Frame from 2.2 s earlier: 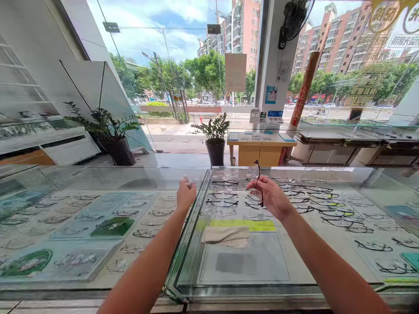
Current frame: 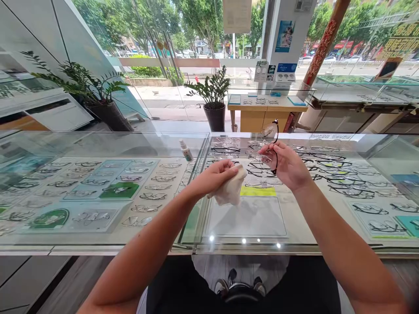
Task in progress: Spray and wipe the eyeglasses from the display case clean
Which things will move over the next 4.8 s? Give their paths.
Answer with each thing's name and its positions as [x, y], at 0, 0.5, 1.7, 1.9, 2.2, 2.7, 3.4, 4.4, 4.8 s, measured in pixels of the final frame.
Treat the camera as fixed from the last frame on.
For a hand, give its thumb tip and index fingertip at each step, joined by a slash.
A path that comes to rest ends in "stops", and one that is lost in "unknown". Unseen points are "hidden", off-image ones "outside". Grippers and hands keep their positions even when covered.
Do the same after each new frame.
black-rimmed eyeglasses: [272, 147] [258, 159] [247, 172] [246, 173] [246, 172] [247, 173] [244, 178] [247, 173] [242, 177]
beige cleaning cloth: [230, 188] [231, 161] [237, 163] [235, 163] [234, 161] [234, 164] [234, 175] [232, 171] [225, 175]
left hand: [240, 169]/[233, 175] [225, 150]/[224, 153] [239, 163]/[241, 160] [239, 162]/[243, 165] [241, 167]/[241, 160] [240, 164]/[240, 164] [231, 155]/[235, 170] [236, 165]/[239, 166] [238, 163]/[233, 170]
right hand: [273, 146]/[272, 149] [259, 157]/[259, 161] [243, 173]/[243, 177] [243, 173]/[243, 178] [245, 172]/[244, 176] [243, 173]/[243, 178] [238, 178]/[236, 183] [247, 172]/[246, 178] [239, 180]/[235, 184]

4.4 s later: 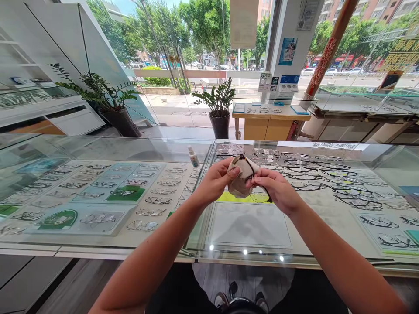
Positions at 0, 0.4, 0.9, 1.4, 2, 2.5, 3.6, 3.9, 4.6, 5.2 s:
black-rimmed eyeglasses: [253, 180] [249, 183] [251, 182] [255, 178] [260, 169] [257, 171] [259, 169] [261, 167] [258, 170] [263, 166]
beige cleaning cloth: [242, 177] [235, 181] [241, 173] [238, 180] [250, 198] [245, 194] [243, 187] [247, 191] [241, 188] [250, 185]
left hand: [243, 171]/[245, 172] [245, 169]/[240, 176] [249, 178]/[245, 170] [232, 156]/[238, 167] [251, 175]/[253, 189] [256, 181]/[253, 185] [254, 176]/[255, 176] [253, 179]/[256, 184] [249, 172]/[254, 173] [258, 187]/[259, 178]
right hand: [253, 178]/[252, 184] [245, 186]/[242, 190] [249, 182]/[247, 186] [254, 179]/[254, 183] [259, 172]/[257, 172] [257, 173]/[255, 174] [256, 174]/[256, 173] [260, 169]/[260, 169] [256, 174]/[256, 170] [263, 168]/[263, 168]

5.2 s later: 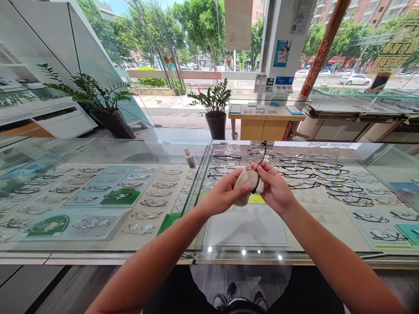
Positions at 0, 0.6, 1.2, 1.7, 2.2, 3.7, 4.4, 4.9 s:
black-rimmed eyeglasses: [258, 166] [256, 168] [256, 170] [256, 171] [257, 169] [283, 161] [278, 165] [276, 166]
beige cleaning cloth: [246, 185] [242, 182] [243, 189] [241, 183] [241, 186] [263, 196] [238, 178] [241, 215]
left hand: [254, 187]/[255, 178] [252, 180]/[253, 173] [249, 175]/[253, 181] [250, 177]/[251, 176] [252, 183]/[252, 183] [262, 192]/[266, 204] [228, 157]/[233, 167] [258, 194]/[249, 207]
right hand: [258, 167]/[258, 168] [253, 176]/[255, 171] [255, 172]/[255, 170] [251, 176]/[254, 175] [255, 170]/[254, 168] [280, 159]/[282, 165] [275, 162]/[275, 167] [280, 165]/[280, 173]

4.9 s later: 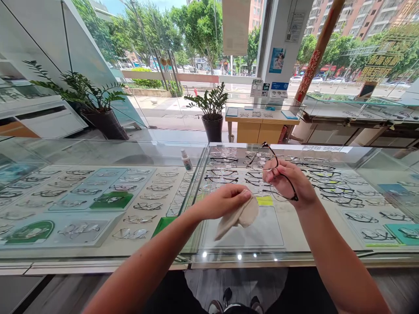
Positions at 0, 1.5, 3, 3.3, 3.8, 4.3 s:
black-rimmed eyeglasses: [272, 168] [260, 112] [255, 114] stops
beige cleaning cloth: [238, 216] [240, 230] stops
left hand: [255, 196]/[246, 209] [247, 120]/[222, 101] [241, 122]/[226, 103] stops
right hand: [276, 167]/[276, 175] [275, 132]/[282, 111] [267, 122]/[279, 111] [267, 122]/[280, 107] [268, 124]/[281, 105] [269, 125]/[280, 108]

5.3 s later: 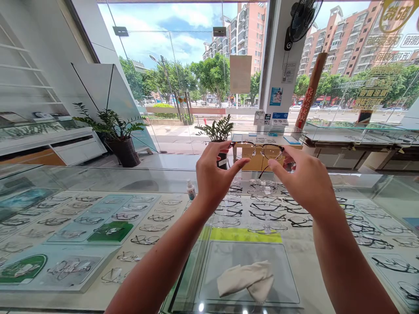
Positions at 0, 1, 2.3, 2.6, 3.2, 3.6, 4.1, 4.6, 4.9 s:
black-rimmed eyeglasses: [258, 151] [258, 152] [255, 150] [253, 144] [251, 145] [251, 145] [248, 145] stops
left hand: [251, 160]/[232, 144] [251, 160]/[234, 144] [245, 158]/[231, 141] [240, 156]/[225, 135] [242, 156]/[223, 136] [242, 156]/[223, 136] [240, 154]/[226, 136] [239, 153]/[217, 135] [238, 154]/[215, 134]
right hand: [271, 160]/[279, 151] [271, 160]/[278, 155] [270, 159]/[278, 143] [267, 155]/[277, 136] [263, 156]/[272, 137] [264, 155]/[274, 135] [262, 155]/[272, 138] [270, 149]/[269, 138] [281, 143]/[274, 139]

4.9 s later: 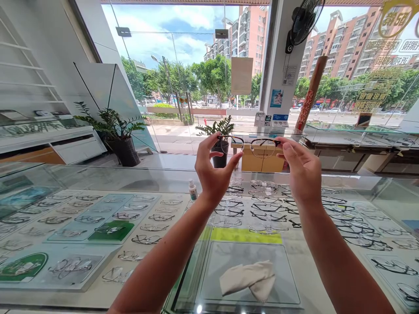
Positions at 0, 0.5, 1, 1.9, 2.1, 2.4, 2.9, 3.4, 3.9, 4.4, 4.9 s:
black-rimmed eyeglasses: [249, 146] [250, 147] [250, 148] [256, 158] [257, 159] [260, 162] [262, 165] [279, 160] [324, 226] [325, 238] [325, 238]
left hand: [241, 155]/[220, 135] [242, 155]/[224, 136] [243, 156]/[227, 136] [257, 168]/[250, 142] [256, 169]/[250, 142] [258, 172]/[248, 141] [257, 171]/[249, 142] [251, 160]/[237, 132] [252, 189]/[240, 154] [237, 182]/[232, 164] [246, 185]/[232, 173]
right hand: [284, 145]/[277, 140] [281, 146]/[274, 142] [281, 146]/[274, 142] [267, 163]/[265, 166] [266, 163]/[264, 166] [264, 164]/[263, 170] [262, 167]/[262, 171] [282, 159]/[281, 164] [325, 221]/[326, 220] [330, 241]/[334, 238] [323, 237]/[324, 236]

